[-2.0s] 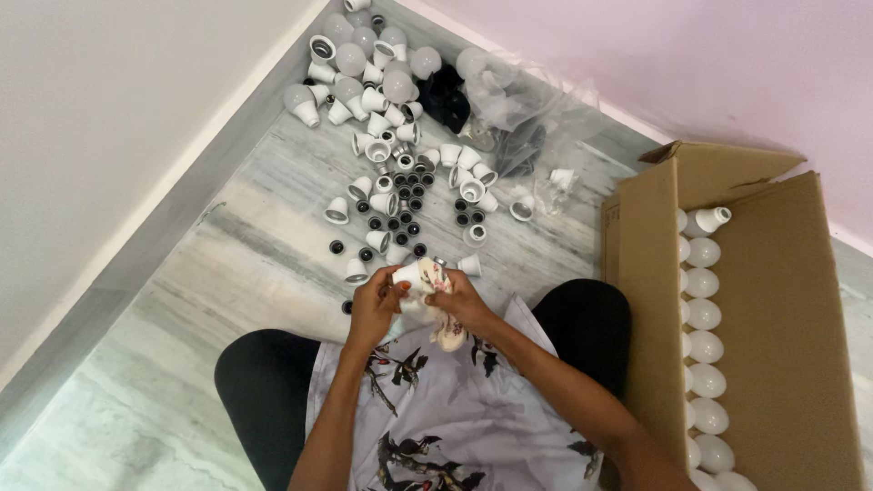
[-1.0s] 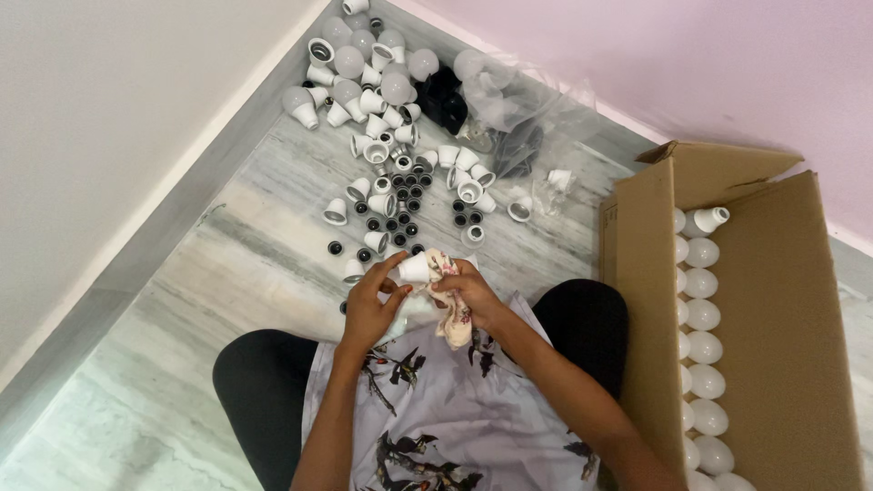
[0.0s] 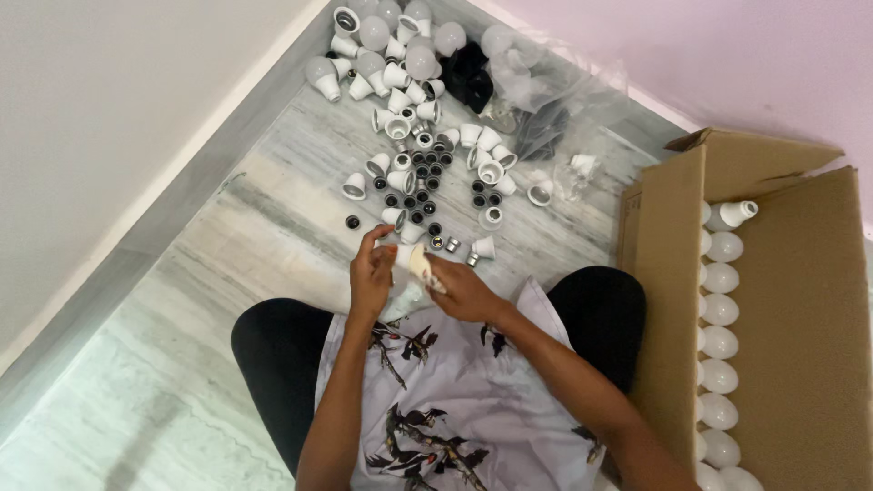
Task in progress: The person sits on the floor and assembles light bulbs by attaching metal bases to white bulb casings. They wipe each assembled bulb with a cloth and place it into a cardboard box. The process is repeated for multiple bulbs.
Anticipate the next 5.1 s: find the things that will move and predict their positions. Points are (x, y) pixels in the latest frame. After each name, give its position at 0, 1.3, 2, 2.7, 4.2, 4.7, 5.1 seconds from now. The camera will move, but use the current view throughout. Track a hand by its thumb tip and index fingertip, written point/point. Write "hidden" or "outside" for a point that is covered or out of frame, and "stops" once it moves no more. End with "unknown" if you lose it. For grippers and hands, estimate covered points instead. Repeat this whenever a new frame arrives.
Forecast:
cream floral cloth: (423, 269) (450, 292) (454, 289) (415, 278) (452, 289) (445, 299) (446, 302)
white bulb casing: (404, 255) (415, 262) (442, 272) (410, 277) (425, 258) (415, 271) (415, 275)
left hand: (393, 248)/(392, 227) (417, 270)/(417, 251) (434, 272)/(426, 274) (413, 265)/(421, 258) (368, 261)/(375, 243) (378, 267)/(373, 246) (389, 281)/(376, 262)
right hand: (431, 288)/(422, 257) (434, 284)/(431, 261) (448, 241)/(438, 245) (424, 287)/(420, 243) (420, 276)/(418, 246) (415, 291)/(411, 259) (415, 294)/(410, 260)

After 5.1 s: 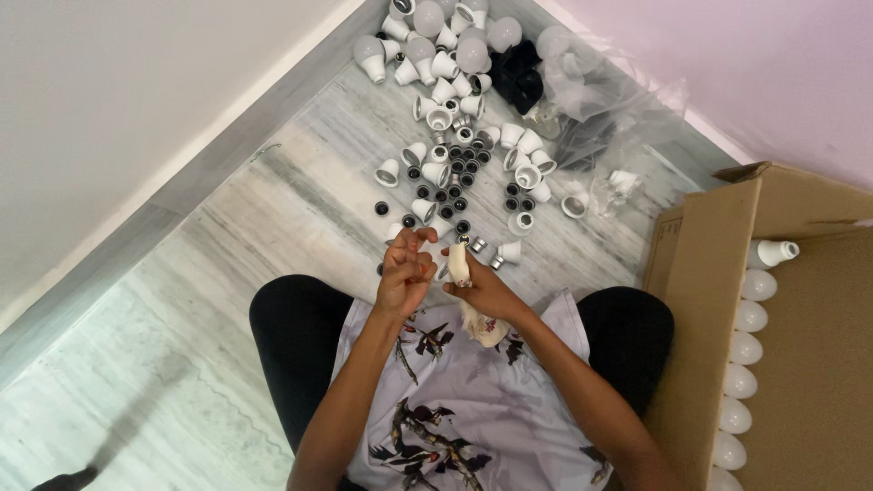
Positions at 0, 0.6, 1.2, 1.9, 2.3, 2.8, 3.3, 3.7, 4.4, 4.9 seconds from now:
cream floral cloth: (472, 300) (473, 300) (477, 281) (462, 287) (493, 300) (497, 298) (443, 273) (456, 303) (461, 291) (477, 285)
white bulb casing: (446, 269) (448, 268) (455, 251) (454, 255) hidden hidden hidden (448, 268) (448, 263) (466, 251)
left hand: (422, 270)/(413, 250) (410, 272)/(412, 257) (452, 261)/(451, 256) (447, 263)/(454, 260) (436, 247)/(450, 258) (435, 245)/(448, 256) (440, 250)/(455, 259) (434, 256)/(450, 260) (447, 255)/(457, 249) (464, 271)/(469, 252)
right hand: (443, 288)/(442, 253) (444, 287)/(451, 251) (469, 268)/(467, 239) (458, 270)/(463, 243) (443, 286)/(446, 246) (453, 289)/(450, 247) (449, 286)/(449, 242) (444, 269)/(443, 243) (449, 271)/(446, 231) (457, 270)/(454, 226)

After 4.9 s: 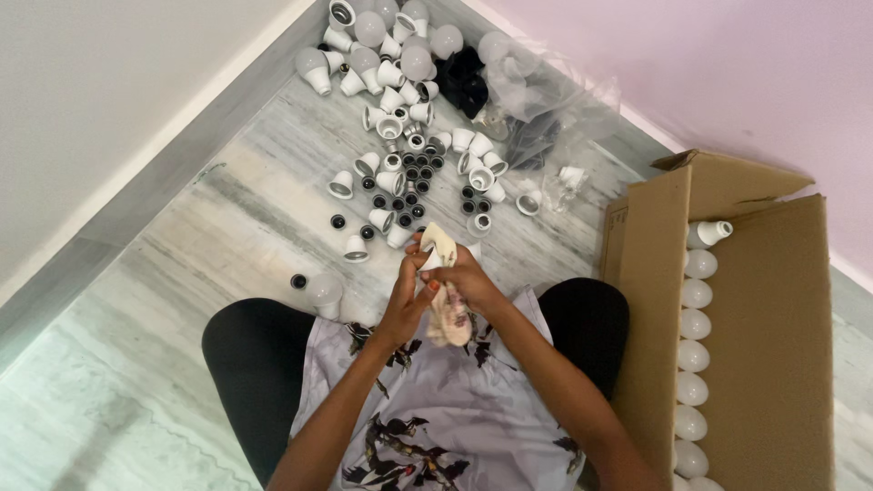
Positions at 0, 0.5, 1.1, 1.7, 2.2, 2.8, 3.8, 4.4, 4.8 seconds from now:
cream floral cloth: (446, 293) (445, 295) (456, 245) (453, 310) (457, 308) (454, 295) (456, 269) (470, 333) (459, 321)
white bulb casing: (431, 261) (429, 261) (429, 257) (427, 276) (425, 273) (429, 267) (439, 257) (502, 222) (763, 214)
left hand: (431, 282)/(435, 262) (436, 289)/(434, 254) (433, 272)/(430, 256) (445, 292)/(436, 273) (430, 282)/(427, 285) (430, 282)/(436, 264) (430, 277)/(429, 249) (480, 319)/(455, 255) (474, 312)/(480, 289)
right hand: (424, 280)/(418, 237) (431, 257)/(418, 239) (452, 237)/(448, 227) (423, 296)/(415, 271) (422, 290)/(406, 263) (438, 267)/(414, 232) (426, 271)/(445, 242) (494, 236)/(503, 204) (748, 222)/(775, 206)

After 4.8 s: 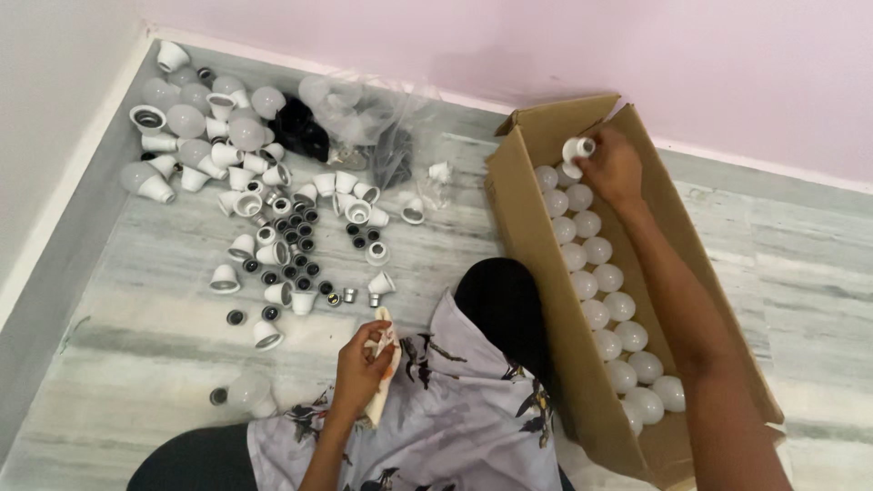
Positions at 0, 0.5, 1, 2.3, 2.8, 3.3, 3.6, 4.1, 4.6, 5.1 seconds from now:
cream floral cloth: (383, 366) (390, 370) (390, 373) (394, 371) (394, 371) (396, 370) (396, 370) (395, 354) (351, 355) (366, 289)
white bulb casing: (577, 151) (553, 172) stops
left hand: (394, 349)/(390, 324) (399, 354)/(398, 337) (398, 355)/(398, 338) (402, 357)/(402, 340) (405, 355)/(404, 339) (404, 357)/(405, 339) (404, 354)/(405, 338) (400, 340)/(400, 323) (349, 335)/(344, 322) (364, 344)/(361, 340)
right hand: (575, 159)/(587, 138) (554, 180)/(560, 159) (578, 168)/(571, 153) (582, 187)/(552, 166) (596, 179)/(587, 155) (594, 190)/(579, 163) (595, 186)/(584, 158) (496, 108)/(489, 89) (378, 270)/(369, 271) (376, 279)/(368, 267)

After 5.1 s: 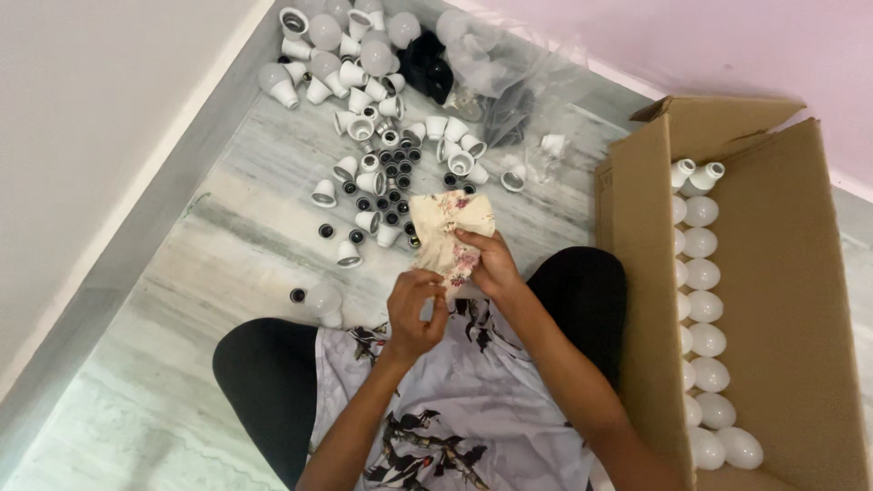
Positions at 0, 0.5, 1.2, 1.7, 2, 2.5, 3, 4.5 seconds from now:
cream floral cloth: (450, 239) (490, 235) (407, 281) (407, 293) (396, 289) (448, 262) (576, 408) (448, 219)
white bulb casing: hidden hidden (380, 255) (389, 273) (387, 276) (432, 213) (593, 354) (435, 177)
left hand: (437, 289)/(437, 284) (467, 268)/(462, 241) (394, 268)/(389, 240) (392, 259)/(398, 267) (381, 251)/(391, 255) (401, 261)/(399, 246) (342, 416)/(320, 414) (434, 284)/(427, 271)
right hand: (460, 232)/(455, 218) (486, 219)/(498, 205) (426, 291)/(403, 252) (419, 311)/(407, 297) (409, 310)/(400, 292) (452, 290)/(445, 253) (572, 413)/(581, 388) (442, 222)/(444, 207)

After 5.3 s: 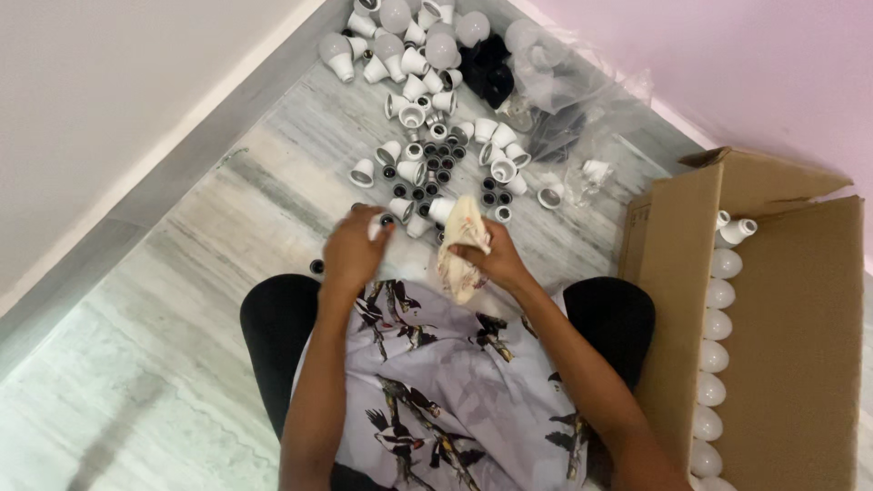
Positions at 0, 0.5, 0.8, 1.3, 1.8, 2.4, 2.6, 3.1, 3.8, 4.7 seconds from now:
cream floral cloth: (462, 248) (476, 240) (478, 238) (485, 236) (489, 235) (465, 250) (457, 252) (470, 261) (472, 255) (451, 264)
white bulb casing: (442, 211) (457, 204) (458, 202) (467, 201) (474, 197) (437, 223) (433, 227) (440, 232) (440, 222) (436, 242)
white bulb with frosted dome: (349, 267) (355, 260) (385, 204) stops
left hand: (389, 228)/(378, 213) (368, 287)/(333, 247) (387, 236)/(345, 188) (368, 234)/(338, 211) (381, 309)/(374, 302) (439, 229)/(438, 200) (433, 227)/(437, 225) (442, 235)/(451, 220) (437, 236)/(444, 210) (429, 236)/(438, 230)
right hand: (453, 249)/(455, 230) (466, 242)/(468, 225) (467, 239)/(470, 223) (473, 237)/(477, 220) (482, 234)/(484, 217) (459, 248)/(454, 232) (453, 255)/(445, 238) (465, 256)/(456, 241) (467, 246)/(461, 224) (445, 278)/(456, 267)

